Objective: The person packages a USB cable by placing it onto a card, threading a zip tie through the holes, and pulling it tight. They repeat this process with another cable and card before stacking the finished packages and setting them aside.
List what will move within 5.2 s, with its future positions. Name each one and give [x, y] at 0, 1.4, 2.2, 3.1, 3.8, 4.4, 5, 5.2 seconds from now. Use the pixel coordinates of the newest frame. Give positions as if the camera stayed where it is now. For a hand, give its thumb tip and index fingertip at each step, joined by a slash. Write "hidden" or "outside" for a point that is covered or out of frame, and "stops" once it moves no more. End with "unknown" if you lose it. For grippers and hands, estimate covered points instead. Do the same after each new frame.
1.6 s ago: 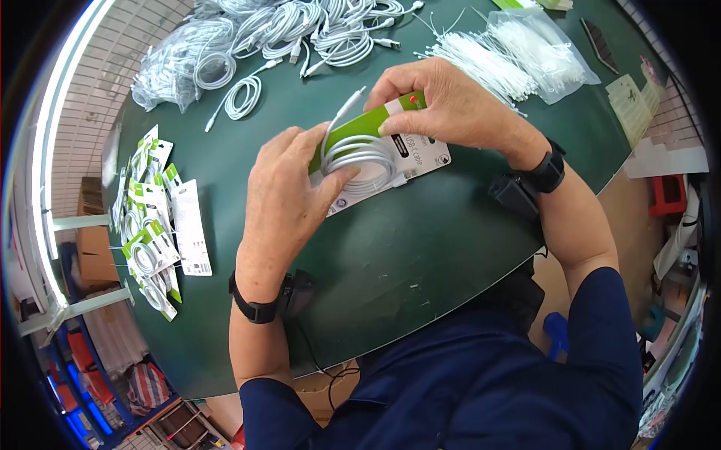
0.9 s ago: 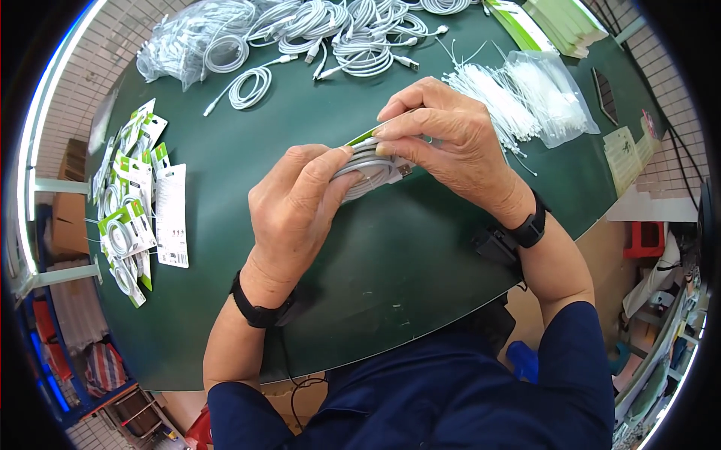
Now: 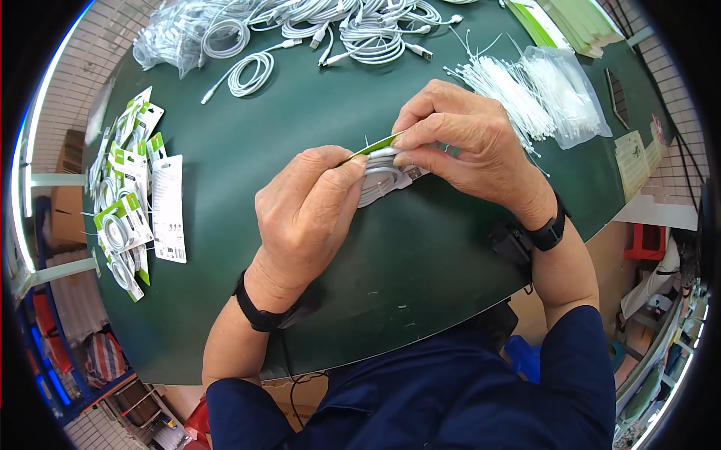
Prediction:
green and white card with coiled USB cable: [383, 169] [378, 165] [374, 147] [420, 186] [426, 197] [420, 189] [422, 183] [422, 182]
white zip tie: hidden hidden hidden [471, 63] [443, 119] [408, 93] [393, 107] [392, 106]
white zip tie: hidden hidden [457, 108] [426, 84] stops
left hand: [355, 172]/[357, 161] [347, 172]/[354, 161] [325, 158]/[328, 154] [372, 193]/[380, 188] [379, 199]/[385, 196] [374, 194]/[379, 190] [372, 191]/[380, 186] [371, 190]/[381, 184]
right hand: [407, 157]/[402, 145] [393, 165]/[393, 144] [482, 118]/[487, 115] [473, 55]/[474, 46] [434, 74]/[425, 68] [410, 116]/[401, 116] [385, 130]/[393, 136] [383, 133]/[392, 139]

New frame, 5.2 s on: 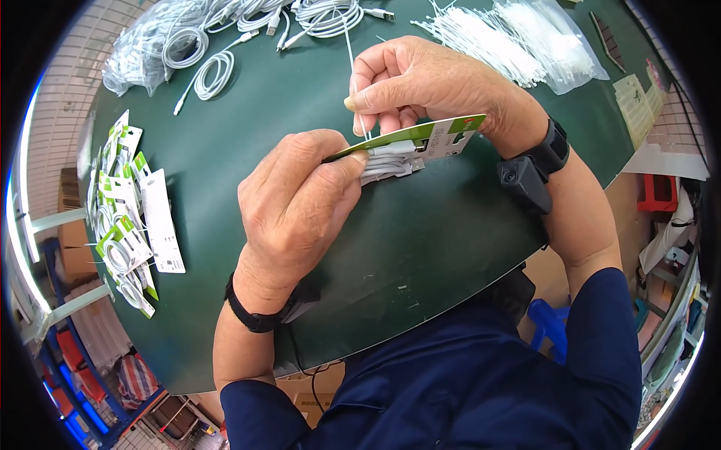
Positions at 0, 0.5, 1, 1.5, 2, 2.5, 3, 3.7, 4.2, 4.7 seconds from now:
green and white card with coiled USB cable: [400, 150] [400, 151] [399, 152] [404, 156] [408, 157] [410, 157] [374, 159] [370, 169] [380, 177] [386, 186]
white zip tie: [354, 74] [352, 77] [350, 80] [351, 104] [376, 158] [389, 164] [347, 120] [338, 109] [354, 114] [352, 124]
left hand: [348, 168]/[352, 160] [347, 169]/[352, 160] [347, 169]/[352, 160] [349, 172]/[352, 167] [360, 171]/[357, 172] [359, 173]/[360, 174] [339, 161]/[342, 144] [343, 152]/[347, 135] [349, 158]/[352, 145] [357, 168]/[362, 151]

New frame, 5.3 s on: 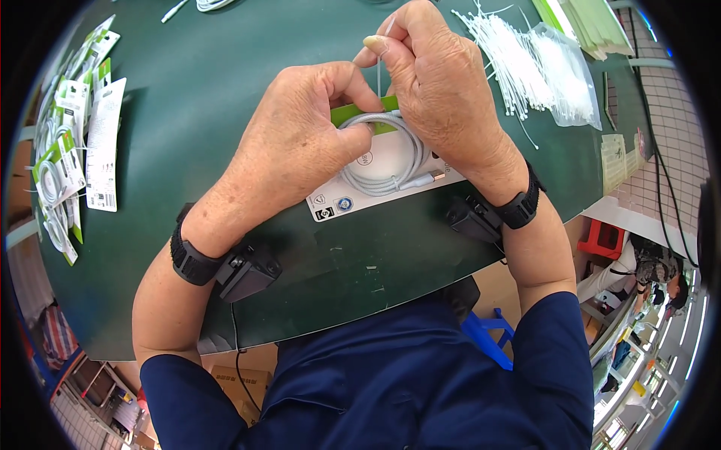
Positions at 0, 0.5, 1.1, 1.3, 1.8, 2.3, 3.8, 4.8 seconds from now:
green and white card with coiled USB cable: [380, 157] [379, 156] [375, 158] [375, 156] [369, 127] [368, 121] [384, 120] [406, 125]
white zip tie: [380, 67] [377, 66] [393, 126] [399, 144] [372, 111] [379, 100] [385, 88] [376, 116]
left hand: [357, 130]/[368, 116] [353, 132]/[362, 122] [365, 121]/[366, 112] [358, 122]/[365, 112] [335, 99]/[353, 87] [331, 91]/[351, 79] [334, 94]/[360, 79] [335, 113]/[373, 95]
right hand: [381, 40]/[399, 41] [380, 45]/[388, 47] [387, 118]/[358, 107] [395, 128]/[366, 120] [398, 111]/[380, 103] [407, 104]/[410, 110] [471, 31]/[476, 23] [402, 86]/[376, 86]

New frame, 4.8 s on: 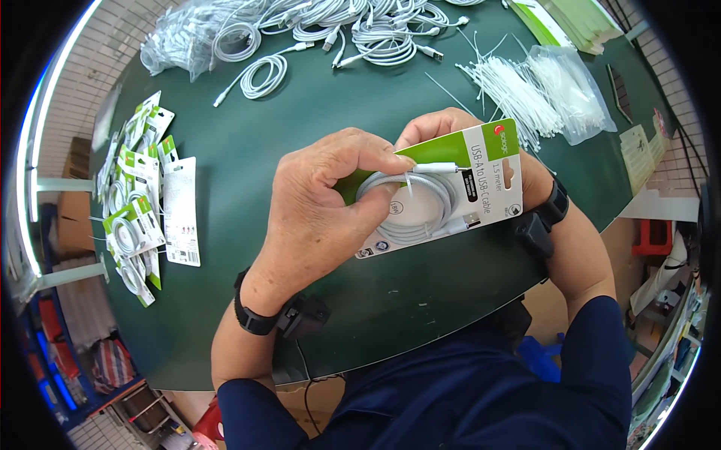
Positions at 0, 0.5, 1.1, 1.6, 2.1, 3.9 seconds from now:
green and white card with coiled USB cable: [430, 189] [443, 205] [436, 216] [431, 210] [386, 141] [387, 143]
white zip tie: [408, 183] [421, 211] [404, 166] [402, 157] hidden hidden
left hand: [376, 187]/[401, 171] [387, 200]/[414, 194] [401, 220]/[430, 190] [399, 210]/[419, 176] [368, 154]/[349, 94] [369, 155]/[348, 100]
right hand: [423, 156]/[406, 155] [405, 178]/[419, 187] [394, 152]/[411, 158] [397, 130]/[407, 139] [417, 142]/[413, 112] [433, 106]/[441, 64]

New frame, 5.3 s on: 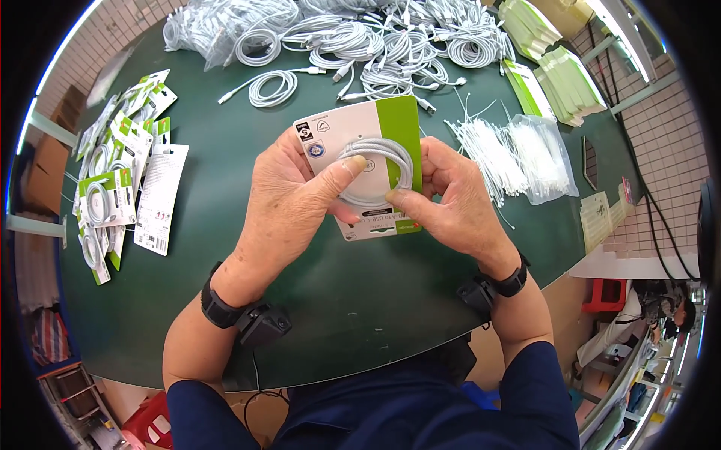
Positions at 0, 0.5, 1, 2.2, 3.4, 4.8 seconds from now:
green and white card with coiled USB cable: [370, 166] [339, 133] [331, 140] [350, 133] [343, 145] [365, 193]
white zip tie: [432, 137] [432, 137] [421, 150] [448, 149] [455, 199] [371, 104]
left hand: [360, 158]/[354, 130] [324, 129]/[316, 104] [317, 125]/[309, 106] [350, 160]/[351, 130] [366, 184]/[356, 176] [338, 143]/[341, 151]
right hand: [397, 193]/[393, 159] [449, 149]/[451, 138] [436, 157]/[435, 154] [437, 137]/[427, 127] [413, 194]/[426, 184] [419, 188]/[430, 174]

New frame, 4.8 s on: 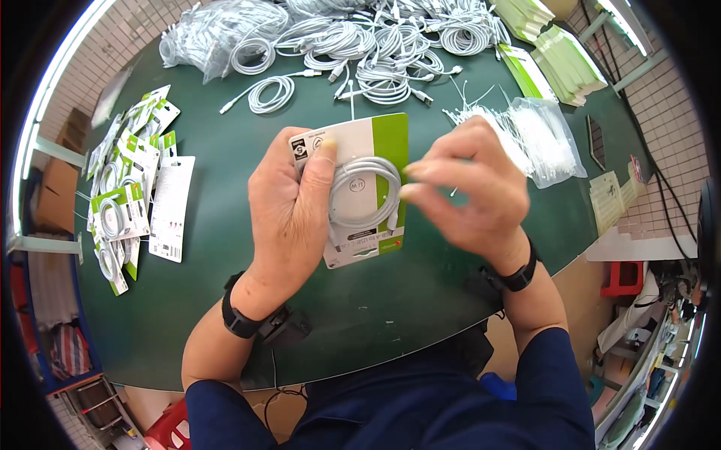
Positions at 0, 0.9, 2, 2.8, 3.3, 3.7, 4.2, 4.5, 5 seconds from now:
green and white card with coiled USB cable: [360, 189] [376, 182] [369, 179] [384, 203] [385, 204] [384, 200] [386, 201] [386, 205] [379, 210]
white zip tie: [353, 103] [394, 184] [380, 198] [413, 137] [410, 158] [394, 186] [401, 192] [404, 185] [394, 189]
left hand: [329, 144]/[334, 151] [374, 181]/[364, 145] [361, 167]/[355, 130] [382, 180]/[377, 153] [382, 181]/[379, 154] [381, 179]/[377, 147] [383, 181]/[380, 150] [388, 185]/[381, 157] [384, 194]/[379, 164]
right hand: [414, 180]/[421, 165] [392, 178]/[402, 174] [388, 239]/[407, 228] [404, 167]/[415, 152] [410, 178]/[404, 171] [409, 196]/[401, 194] [406, 190]/[402, 181] [403, 172]/[401, 165] [404, 181]/[396, 171]

